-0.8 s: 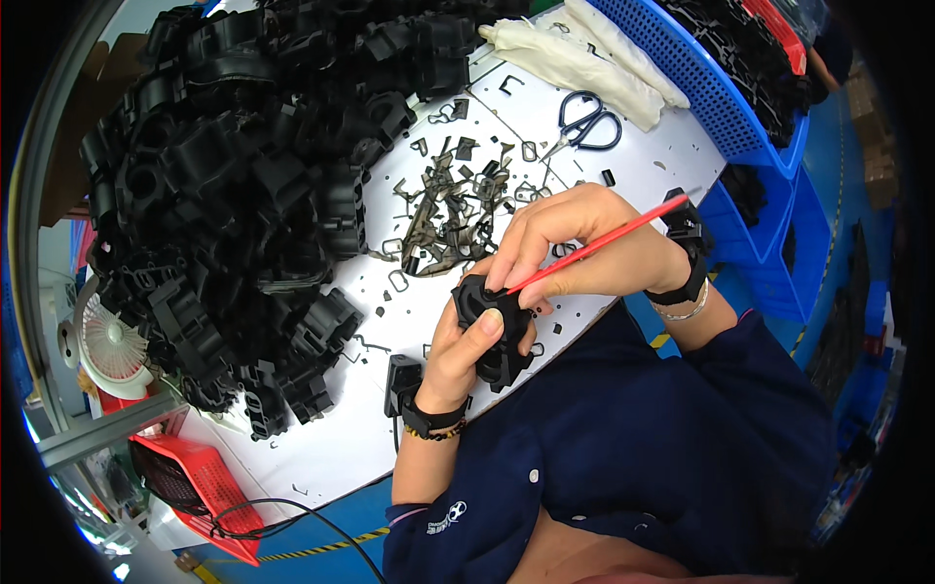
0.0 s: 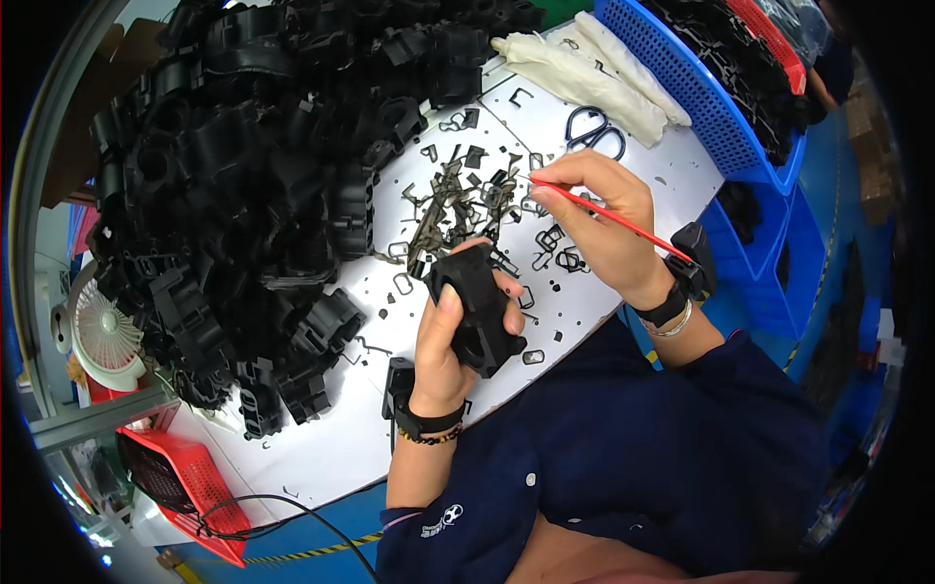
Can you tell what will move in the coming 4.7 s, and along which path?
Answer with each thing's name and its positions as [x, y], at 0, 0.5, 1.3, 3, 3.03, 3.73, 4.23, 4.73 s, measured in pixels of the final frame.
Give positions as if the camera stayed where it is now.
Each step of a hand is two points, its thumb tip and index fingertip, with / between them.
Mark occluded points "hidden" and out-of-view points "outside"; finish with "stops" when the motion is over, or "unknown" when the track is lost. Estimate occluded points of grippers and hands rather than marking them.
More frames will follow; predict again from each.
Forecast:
black plastic two-hole housing: [476, 310] [490, 279] [458, 269] [463, 300] [463, 299] [470, 300] [453, 298] [455, 306]
red-handled trimming knife: [611, 218] [571, 262] [603, 243] [579, 241] [579, 241] [574, 230] [560, 237] [595, 231]
left hand: [440, 286]/[485, 243] [480, 308]/[466, 232] [373, 300]/[430, 251] [405, 301]/[447, 243] [406, 302]/[447, 242] [429, 296]/[457, 237] [393, 287]/[490, 265] [378, 294]/[461, 259]
right hand: [539, 197]/[543, 184] [515, 237]/[497, 199] [537, 221]/[538, 213] [506, 267]/[513, 268] [505, 267]/[513, 269] [503, 265]/[521, 275] [537, 246]/[534, 270] [521, 253]/[525, 252]

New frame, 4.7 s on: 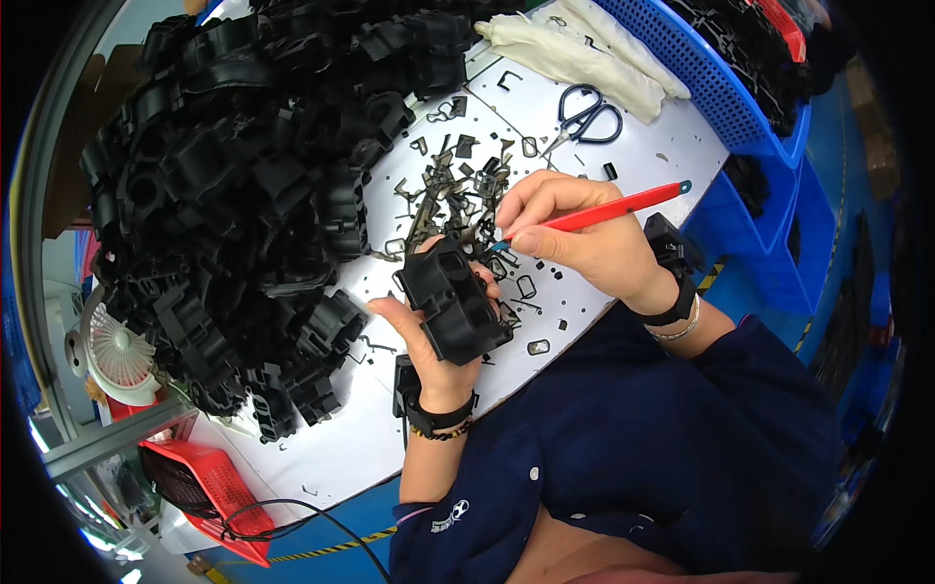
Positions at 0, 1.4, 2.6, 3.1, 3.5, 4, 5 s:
black plastic two-hole housing: [453, 301] [462, 296] [441, 302] [432, 301] [436, 321] [458, 311] [742, 14]
red-handled trimming knife: [590, 216] [560, 318] [568, 277] [573, 366] [620, 202] [590, 270] [766, 93]
left hand: [374, 293]/[455, 252] [403, 276]/[458, 243] [367, 284]/[433, 247] [358, 289]/[422, 250] [343, 305]/[420, 243] [378, 291]/[411, 244] [436, 273]/[415, 255]
right hand: [513, 244]/[518, 243] [484, 320]/[488, 298] [498, 341]/[501, 330] [490, 339]/[497, 322] [545, 178]/[553, 161] [518, 236]/[486, 247] [748, 58]/[756, 47]

